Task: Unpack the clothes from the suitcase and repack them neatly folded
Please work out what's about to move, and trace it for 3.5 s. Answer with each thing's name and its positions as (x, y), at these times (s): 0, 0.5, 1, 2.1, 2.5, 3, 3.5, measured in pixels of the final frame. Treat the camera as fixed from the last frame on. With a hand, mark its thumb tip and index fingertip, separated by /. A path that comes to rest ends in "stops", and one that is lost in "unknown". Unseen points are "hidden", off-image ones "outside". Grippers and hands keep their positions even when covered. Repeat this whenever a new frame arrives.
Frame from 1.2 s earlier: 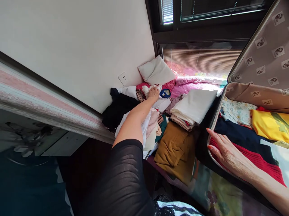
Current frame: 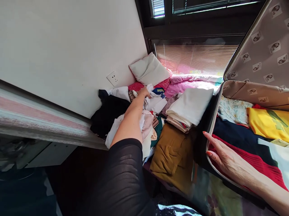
white garment with blue trim: (155, 98) (159, 103) outside hidden hidden hidden hidden
red and white striped garment: hidden (165, 70) (176, 139) (177, 138) (176, 141) (179, 142) (179, 144)
left hand: (149, 99)/(146, 90) (157, 92)/(157, 82) (177, 176)/(184, 162) (183, 154)/(182, 150) (181, 167)/(187, 164) (172, 123)/(176, 118) (179, 128)/(181, 117)
right hand: (208, 150)/(202, 133) (207, 145)/(201, 129) (215, 141)/(209, 126) (194, 168)/(184, 152) (187, 162)/(184, 158) (191, 167)/(187, 154) (196, 173)/(191, 161)

